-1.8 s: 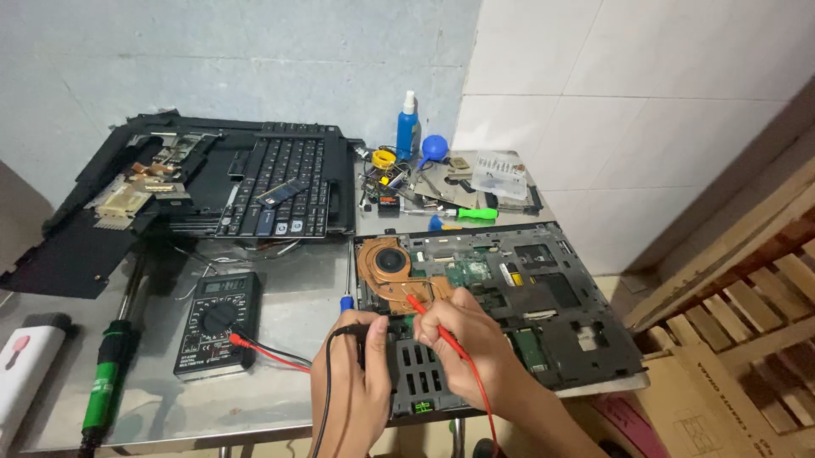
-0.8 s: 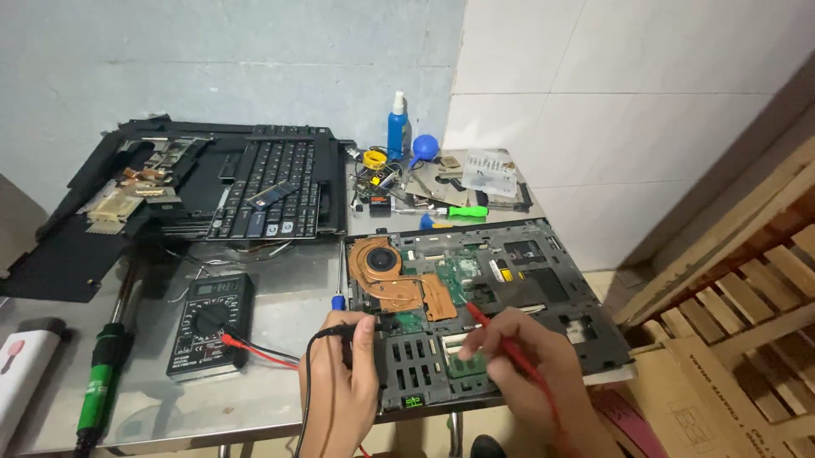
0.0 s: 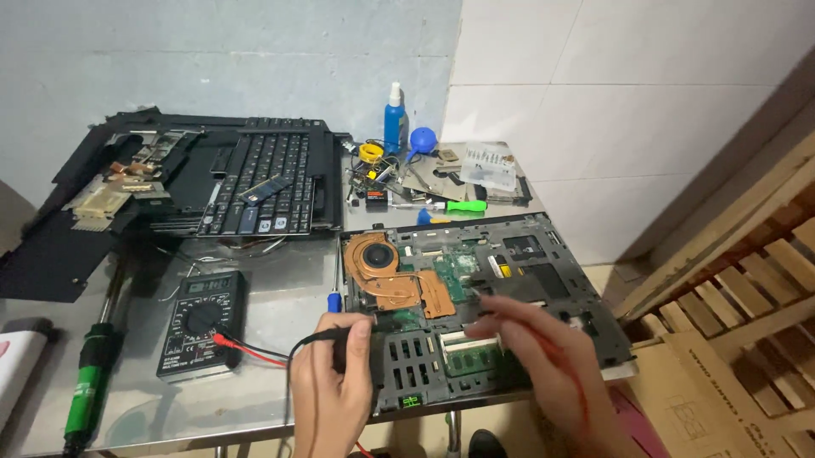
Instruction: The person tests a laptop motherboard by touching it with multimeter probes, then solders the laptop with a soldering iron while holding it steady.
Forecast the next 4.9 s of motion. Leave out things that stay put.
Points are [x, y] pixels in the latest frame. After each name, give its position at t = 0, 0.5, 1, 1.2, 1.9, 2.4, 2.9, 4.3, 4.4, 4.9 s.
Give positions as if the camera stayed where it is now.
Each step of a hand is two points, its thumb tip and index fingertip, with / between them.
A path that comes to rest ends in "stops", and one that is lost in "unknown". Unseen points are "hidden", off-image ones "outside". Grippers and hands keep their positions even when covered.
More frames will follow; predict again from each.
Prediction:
red multimeter probe: [525, 328] [460, 331] [459, 329] [464, 326] [446, 291] [438, 286] [429, 278] stops
black multimeter probe: [341, 333] [346, 334] [350, 337] [350, 336] [349, 334] [351, 327] [362, 301] [398, 266] [398, 265] [409, 264]
left hand: [362, 327]/[366, 331] [369, 331]/[372, 337] [373, 332]/[375, 342] [375, 332]/[375, 341] [373, 331]/[373, 336] [373, 323]/[375, 327] [378, 301]/[375, 307] [408, 285]/[389, 299] [408, 286]/[393, 294] [398, 302]/[403, 290]
right hand: [509, 332]/[482, 302] [462, 347]/[450, 330] [454, 333]/[437, 337] [464, 332]/[448, 331] [441, 288]/[434, 303] [430, 288]/[428, 297] [423, 283]/[419, 285] [424, 283]/[415, 291] [421, 286]/[415, 287] [408, 298]/[430, 307]

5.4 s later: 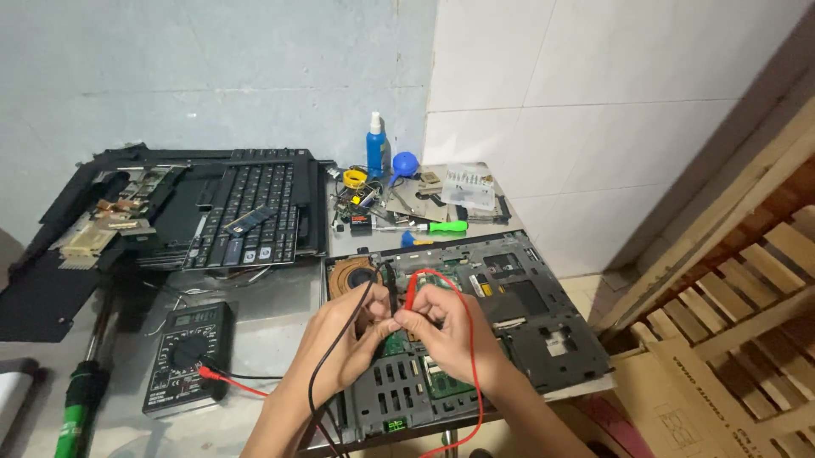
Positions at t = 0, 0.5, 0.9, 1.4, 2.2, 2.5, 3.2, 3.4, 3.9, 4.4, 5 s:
red multimeter probe: [410, 298] [432, 274] [534, 282] [506, 313] [493, 323] [494, 324] [494, 325] [494, 326] [493, 326] [499, 326] [501, 327]
black multimeter probe: [391, 288] [394, 287] [367, 292] [409, 313] [404, 314] [405, 316] [406, 316] [410, 318] [410, 317] [407, 318] [403, 319]
left hand: [391, 328]/[386, 309] [393, 319]/[391, 310] [390, 306]/[387, 294] [432, 326]/[431, 329] [430, 323]/[427, 328] [431, 325]/[428, 327] stops
right hand: [404, 320]/[415, 326] [418, 291]/[424, 301] [520, 281]/[516, 281] [493, 311]/[494, 329] [478, 326]/[479, 338] [477, 327]/[479, 339] [478, 328]/[478, 341] [476, 329]/[476, 342] [475, 332]/[476, 344] [482, 328]/[483, 342] [484, 329]/[486, 342]

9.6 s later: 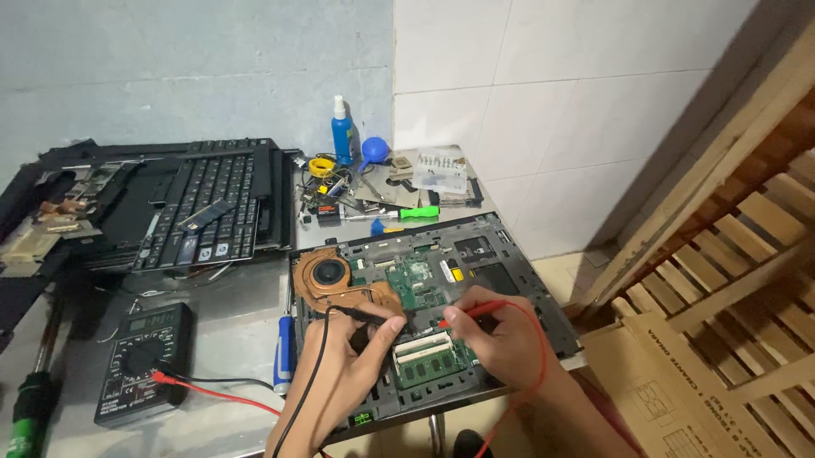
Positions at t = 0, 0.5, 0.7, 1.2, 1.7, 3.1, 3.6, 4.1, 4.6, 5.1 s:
red multimeter probe: [470, 313] [468, 312] [467, 311] [468, 312] [469, 313] [469, 317] [469, 317] [465, 323] [462, 327] [459, 331]
black multimeter probe: [367, 317] [364, 315] [364, 316] [364, 316] [365, 316] [354, 322] [364, 338] [367, 343] stops
left hand: [398, 324]/[393, 329] [396, 321]/[393, 329] [394, 323]/[393, 328] [396, 324]/[392, 326] [396, 325]/[393, 329] [391, 321]/[388, 310] [391, 346]/[388, 346] [394, 346]/[386, 346] [395, 351]/[388, 344] [399, 358]/[395, 351]
right hand: [449, 319]/[450, 328] [451, 314]/[454, 327] [450, 313]/[453, 329] [450, 317]/[454, 330] [451, 317]/[452, 329] [452, 323]/[461, 337] [450, 321]/[460, 340] [447, 328]/[448, 340] [444, 333]/[444, 345] [442, 342]/[442, 350]

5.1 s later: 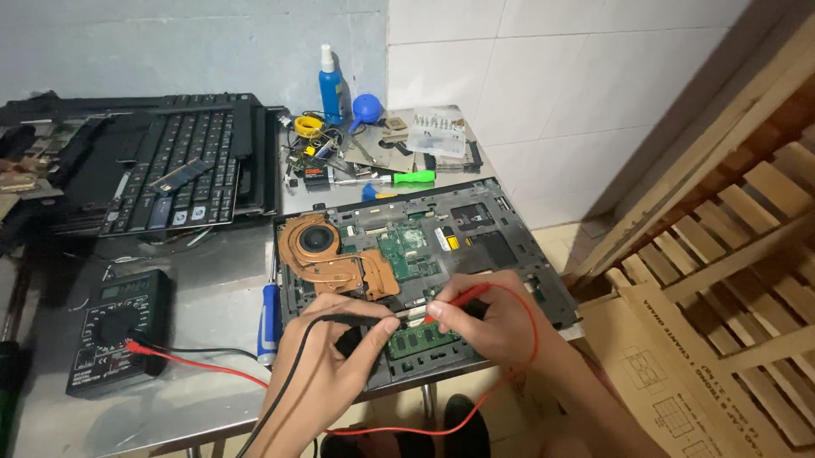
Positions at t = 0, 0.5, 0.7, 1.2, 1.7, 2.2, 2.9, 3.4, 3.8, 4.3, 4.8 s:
red multimeter probe: [455, 303] [456, 303] [456, 304] [456, 303] [468, 296] [471, 293] [462, 301] [453, 302] [463, 297] [458, 295] [447, 302]
right hand: [436, 315]/[436, 322] [434, 313]/[438, 325] [435, 313]/[442, 325] [436, 312]/[443, 325] [447, 296]/[451, 315] [450, 296]/[454, 315] [441, 306]/[440, 318] [434, 312]/[434, 321] [443, 303]/[446, 319] [437, 303]/[443, 320] [423, 316]/[429, 321]

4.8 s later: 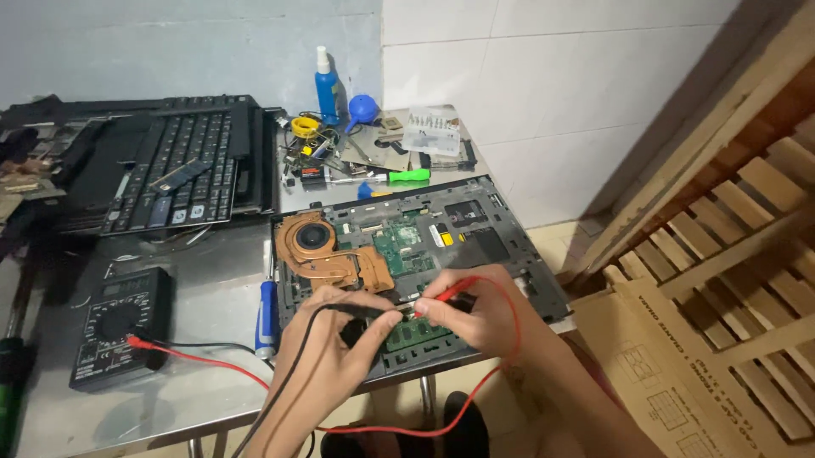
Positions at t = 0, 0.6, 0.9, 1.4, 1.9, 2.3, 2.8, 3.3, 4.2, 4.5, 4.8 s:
red multimeter probe: [444, 296] [445, 295] [445, 296] [456, 291] [458, 291] [457, 291] [450, 292] [455, 291] [462, 306] stops
black multimeter probe: [363, 312] [370, 306] [367, 309] [354, 309] [359, 313] [354, 307] [362, 313] [314, 298] [356, 317] [363, 317] [365, 313]
left hand: [389, 323]/[386, 316] [396, 321]/[386, 314] [394, 323]/[389, 316] [384, 316]/[380, 309] [390, 321]/[385, 312] [384, 315]/[380, 312] [392, 323]/[390, 312] [347, 306]/[355, 313] [390, 326]/[388, 315] [397, 324]/[394, 314] [398, 318]/[393, 311]
right hand: [420, 310]/[426, 315] [423, 310]/[428, 308] [420, 310]/[426, 311] [435, 299]/[436, 308] [438, 300]/[439, 313] [437, 299]/[439, 310] [428, 303]/[434, 318] [431, 306]/[423, 288] [453, 323]/[438, 317] [455, 319]/[447, 313] [450, 318]/[440, 308]

